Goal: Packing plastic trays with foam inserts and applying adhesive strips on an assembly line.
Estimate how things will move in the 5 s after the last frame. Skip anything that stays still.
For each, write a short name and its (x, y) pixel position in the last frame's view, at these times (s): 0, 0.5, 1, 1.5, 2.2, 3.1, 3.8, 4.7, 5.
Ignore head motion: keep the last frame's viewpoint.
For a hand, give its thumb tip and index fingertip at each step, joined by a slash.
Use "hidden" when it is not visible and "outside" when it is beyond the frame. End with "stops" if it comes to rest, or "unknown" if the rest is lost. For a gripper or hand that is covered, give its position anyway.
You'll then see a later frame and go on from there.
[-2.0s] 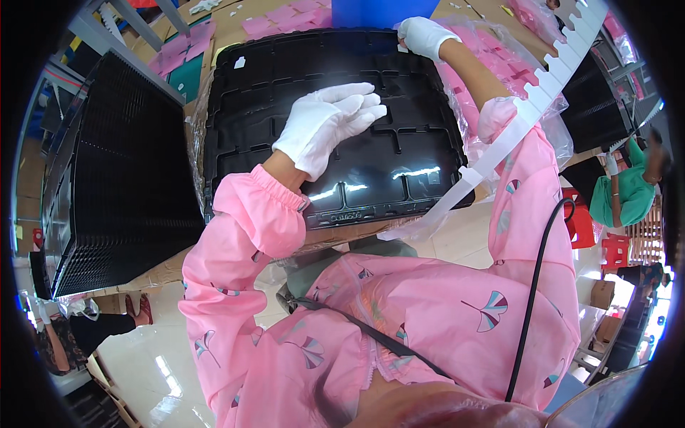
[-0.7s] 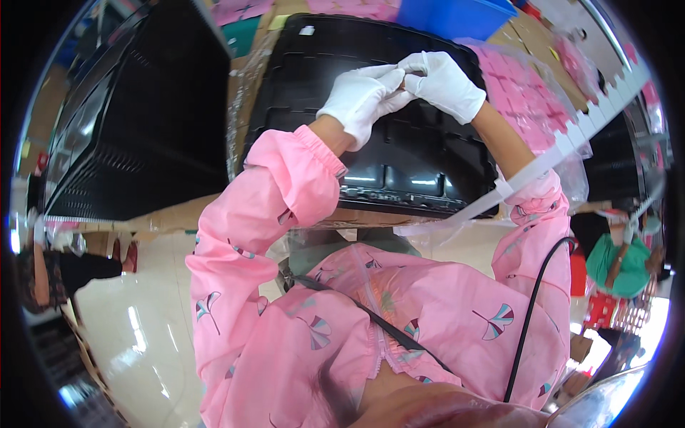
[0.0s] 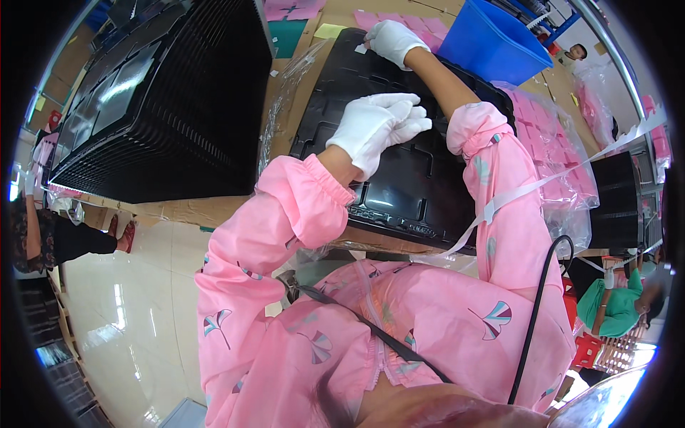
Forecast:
pink foam sheet with cross-shaped cutouts: (544, 144) (544, 144) (544, 144) (544, 144) (544, 144) (539, 153) (546, 156) (498, 107) (445, 92)
left hand: (409, 101)/(414, 98) (414, 103)/(418, 99) (414, 104)/(417, 101) (415, 84)/(420, 90) outside (521, 60)/(515, 49) (510, 93)/(507, 85) (501, 75)/(483, 86) (420, 97)/(412, 93)
right hand: (367, 44)/(368, 43) (365, 46)/(370, 45) (364, 52)/(367, 51) (427, 89)/(421, 88) (542, 123)/(537, 115) (512, 143)/(513, 142) (529, 143)/(528, 139) (511, 55)/(501, 54) (461, 73)/(460, 66)

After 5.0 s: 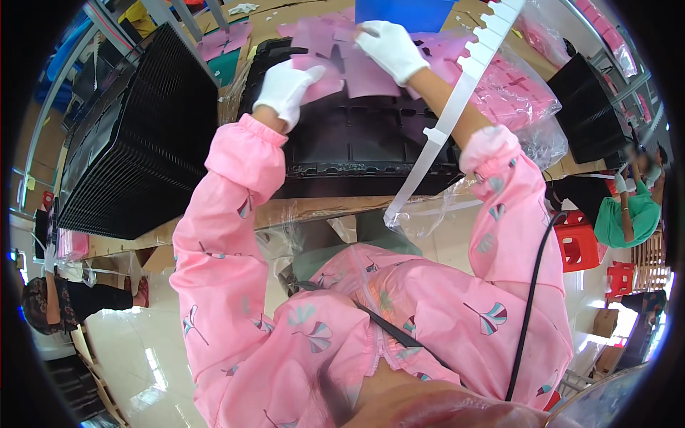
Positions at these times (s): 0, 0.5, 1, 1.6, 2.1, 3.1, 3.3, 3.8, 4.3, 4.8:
pink foam sheet with cross-shaped cutouts: (348, 59) (345, 68) (348, 69) (351, 81) (352, 87) (351, 93) stops
left hand: (323, 70)/(321, 71) (281, 87)/(286, 82) (276, 85)/(280, 83) (273, 110)/(277, 107) (272, 120)/(277, 117) (291, 79)/(287, 65) (308, 78)/(298, 61) (316, 61)/(297, 45) (296, 64)/(299, 56) outside
right hand: (355, 38)/(358, 34) (423, 111)/(415, 78) (433, 105)/(424, 88) (447, 118)/(442, 116) (448, 137)/(444, 132) (418, 75)/(417, 65) (397, 69)/(400, 63) (389, 58)/(400, 58) (386, 59)/(398, 57) (386, 65)/(396, 61)

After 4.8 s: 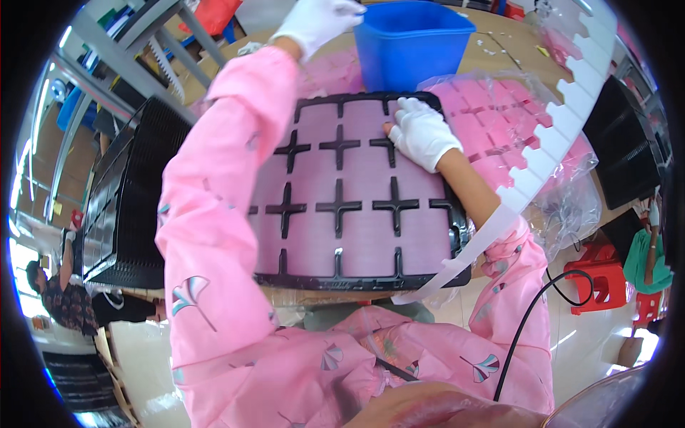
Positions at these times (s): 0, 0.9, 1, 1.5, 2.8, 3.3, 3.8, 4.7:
left hand: (358, 21)/(360, 12) (298, 158)/(283, 128) (307, 150)/(290, 118) (306, 147)/(287, 113) (293, 305)/(278, 237) (274, 314)/(264, 251) (290, 307)/(279, 238) (269, 259)/(252, 204)
right hand: (390, 126)/(403, 117) (390, 142)/(406, 130) (387, 132)/(401, 119) (388, 131)/(404, 119) (424, 277)/(418, 248) (455, 281)/(444, 258) (432, 281)/(416, 255) (450, 262)/(438, 232)

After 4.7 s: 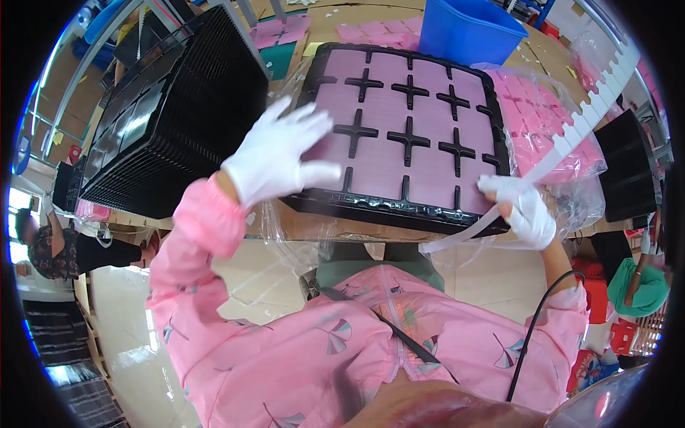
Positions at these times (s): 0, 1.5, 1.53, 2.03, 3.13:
left hand: (333, 174)/(324, 119) (332, 190)/(330, 140) (333, 200)/(326, 147) (337, 225)/(324, 159) (383, 220)/(391, 191)
right hand: (500, 209)/(488, 186) (491, 202)/(484, 183) (491, 208)/(486, 189) (490, 225)/(482, 205) (500, 228)/(492, 198)

